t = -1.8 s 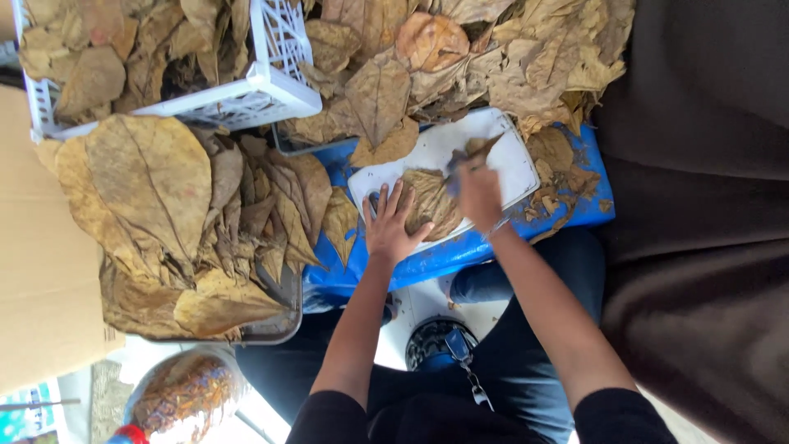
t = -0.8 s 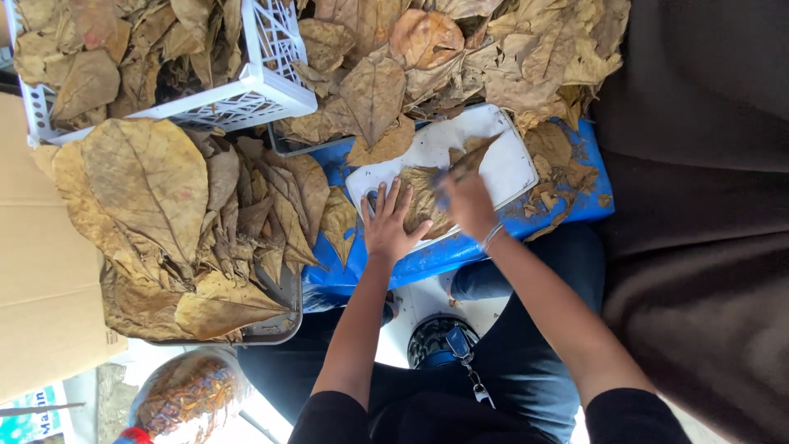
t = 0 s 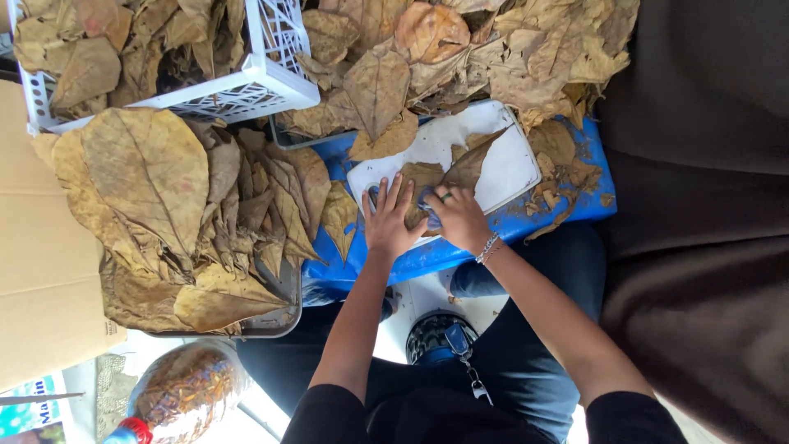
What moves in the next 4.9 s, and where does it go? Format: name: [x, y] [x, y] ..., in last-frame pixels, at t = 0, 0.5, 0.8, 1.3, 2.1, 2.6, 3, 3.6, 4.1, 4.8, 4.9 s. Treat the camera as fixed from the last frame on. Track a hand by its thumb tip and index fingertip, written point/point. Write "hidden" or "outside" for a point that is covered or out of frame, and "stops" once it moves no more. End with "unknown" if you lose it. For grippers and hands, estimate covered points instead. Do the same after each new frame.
blue-grey wiping cloth: [430, 210] [428, 205] [451, 176] [432, 188] [445, 171] [463, 152] [479, 170] [485, 176] [459, 219] [459, 210] [454, 205]
large brown dried leaf: [441, 181] [443, 178] [440, 182] [445, 182] [439, 177] [444, 181] [446, 179] [447, 178] [464, 151] [436, 166] [436, 164]
left hand: [427, 219]/[413, 181] [427, 218]/[412, 181] [429, 220]/[411, 182] [427, 214]/[408, 191] [420, 209]/[408, 204] [421, 214]/[407, 210] [422, 212]/[409, 206] [425, 213]/[413, 204] [412, 207]/[397, 183] [428, 219]/[423, 204] [426, 219]/[423, 207]
right hand: [442, 223]/[428, 199] [440, 221]/[428, 197] [453, 191]/[450, 170] [433, 205]/[431, 175] [447, 190]/[443, 162] [462, 183]/[464, 145] [472, 168]/[485, 144] [486, 167]/[481, 165] [459, 209]/[451, 196] [454, 211]/[446, 192] [447, 202]/[442, 189]

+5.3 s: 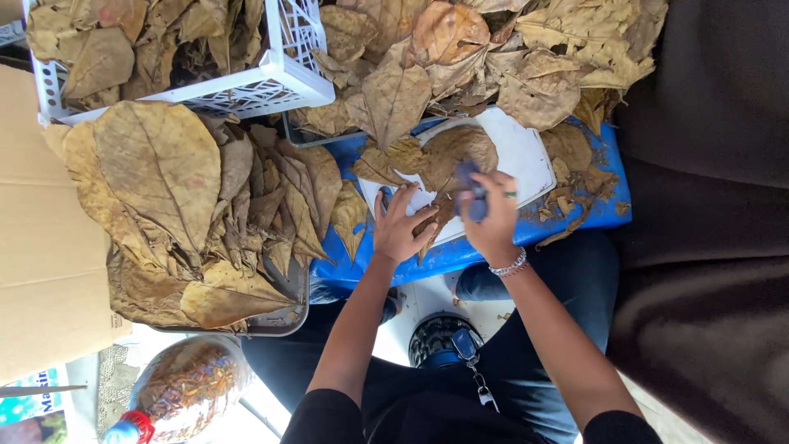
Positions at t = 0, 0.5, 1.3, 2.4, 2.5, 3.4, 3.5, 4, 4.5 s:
blue-grey wiping cloth: [471, 191] [453, 194] [434, 187] [479, 183] [500, 169] [489, 160] [488, 158] [478, 182] [457, 185]
large brown dried leaf: [454, 165] [459, 160] [451, 158] [458, 184] [459, 184] [456, 185] [456, 183] [456, 183] [467, 177]
left hand: [435, 222]/[437, 210] [434, 224]/[429, 207] [434, 223]/[430, 211] [441, 205]/[440, 178] [442, 205]/[441, 180] [449, 211]/[439, 179] [449, 211]/[439, 180] [444, 208]/[438, 180] [440, 205]/[435, 195]
right hand: [466, 189]/[469, 174] [404, 193]/[412, 163] [424, 190]/[428, 161] [480, 198]/[479, 177] [491, 189]/[492, 165] [478, 183]/[479, 151] [477, 183]/[478, 151] [469, 209]/[463, 180] [444, 215]/[436, 185]

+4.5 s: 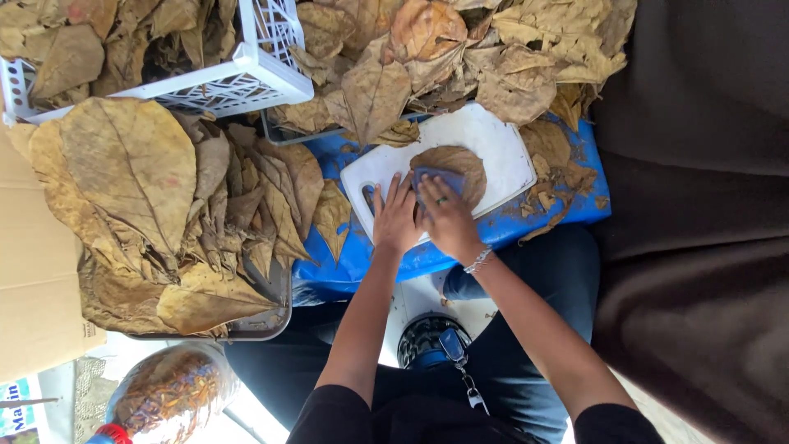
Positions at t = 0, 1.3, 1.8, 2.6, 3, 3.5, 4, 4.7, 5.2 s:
blue-grey wiping cloth: [438, 183] [449, 188] [442, 190] [478, 166] [453, 179] [457, 175] [460, 190] [429, 179] [501, 181]
right hand: [427, 213]/[417, 183] [438, 220]/[429, 193] [435, 210]/[434, 188] [470, 177]/[486, 162] [462, 171]/[453, 191] [449, 189]/[473, 169] [452, 205]/[463, 193] [426, 193]/[431, 181] [498, 181]/[499, 171]

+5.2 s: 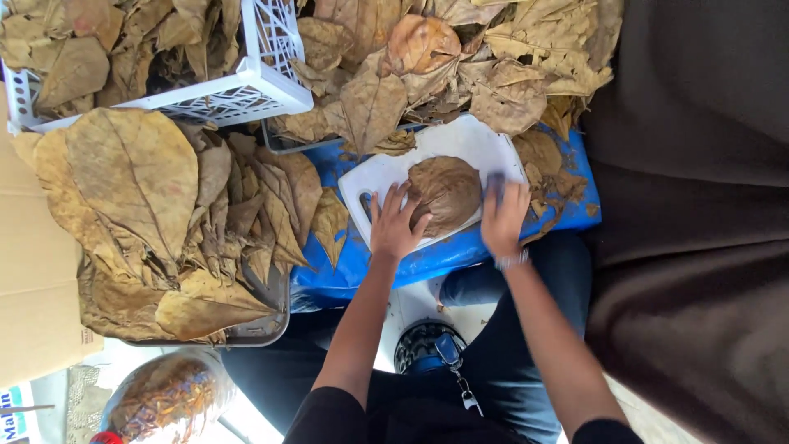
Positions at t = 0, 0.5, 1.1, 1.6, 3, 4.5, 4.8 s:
blue-grey wiping cloth: [496, 187] [476, 237] [469, 239] [464, 239] [470, 237] [432, 208] [454, 191]
large brown dried leaf: [443, 194] [428, 195] [276, 233] [28, 162] [77, 201] stops
left hand: [431, 214]/[419, 197] [421, 220]/[396, 197] [298, 283]/[240, 265] [74, 208]/outside [368, 139]/[374, 147] [416, 228]/[410, 243] [418, 229]/[409, 243]
right hand: [493, 188]/[493, 178] [472, 236]/[474, 242] [469, 239]/[470, 237] [460, 243]/[463, 231] [467, 239]/[465, 238] [423, 223]/[426, 215] [448, 201]/[451, 197]

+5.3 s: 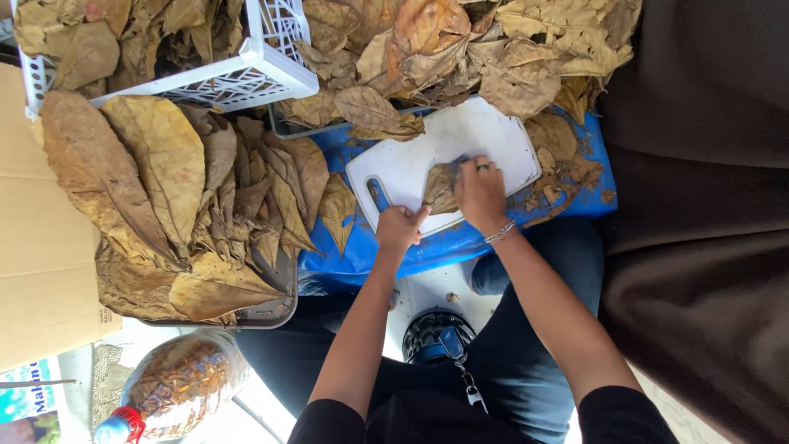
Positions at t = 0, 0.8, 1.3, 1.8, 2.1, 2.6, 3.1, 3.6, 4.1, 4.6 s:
blue-grey wiping cloth: [464, 166] [443, 181] [451, 157] [455, 157] [428, 185] [438, 171] [457, 169] [476, 164] [470, 164] [462, 152]
right hand: [457, 177]/[463, 173] [437, 190]/[439, 181] [448, 168]/[449, 160] [452, 171]/[454, 163] [431, 200]/[432, 192] [436, 189]/[441, 182] [445, 176]/[456, 168] [467, 172]/[478, 168] [462, 175]/[470, 172] [454, 166]/[461, 157]

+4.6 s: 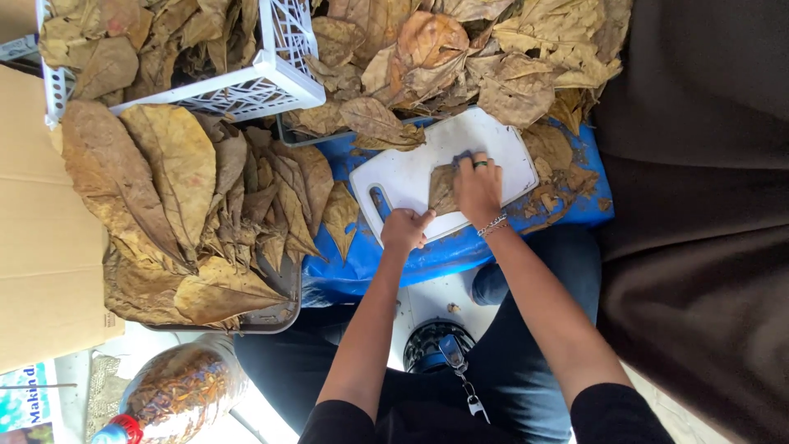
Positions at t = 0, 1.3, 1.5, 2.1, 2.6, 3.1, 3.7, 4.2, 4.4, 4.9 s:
blue-grey wiping cloth: [464, 162] [506, 190] [506, 188] [453, 204] [446, 190] [445, 194] [444, 182] [452, 184] [448, 175] [440, 198]
left hand: [431, 216]/[425, 232] [418, 212]/[419, 213] [422, 202]/[422, 202] [432, 217]/[432, 206] [431, 217]/[434, 211] [434, 220]/[433, 209] [432, 221]/[437, 213] [436, 220]/[432, 220] [435, 218]/[436, 218] [434, 219]/[429, 219]
right hand: [456, 175]/[463, 167] [512, 179]/[505, 196] [513, 179]/[505, 193] [447, 202]/[447, 193] [445, 202]/[449, 195] [440, 201]/[442, 201] [440, 193]/[437, 189] [445, 193]/[445, 180] [447, 186]/[444, 177] [436, 211]/[436, 186]

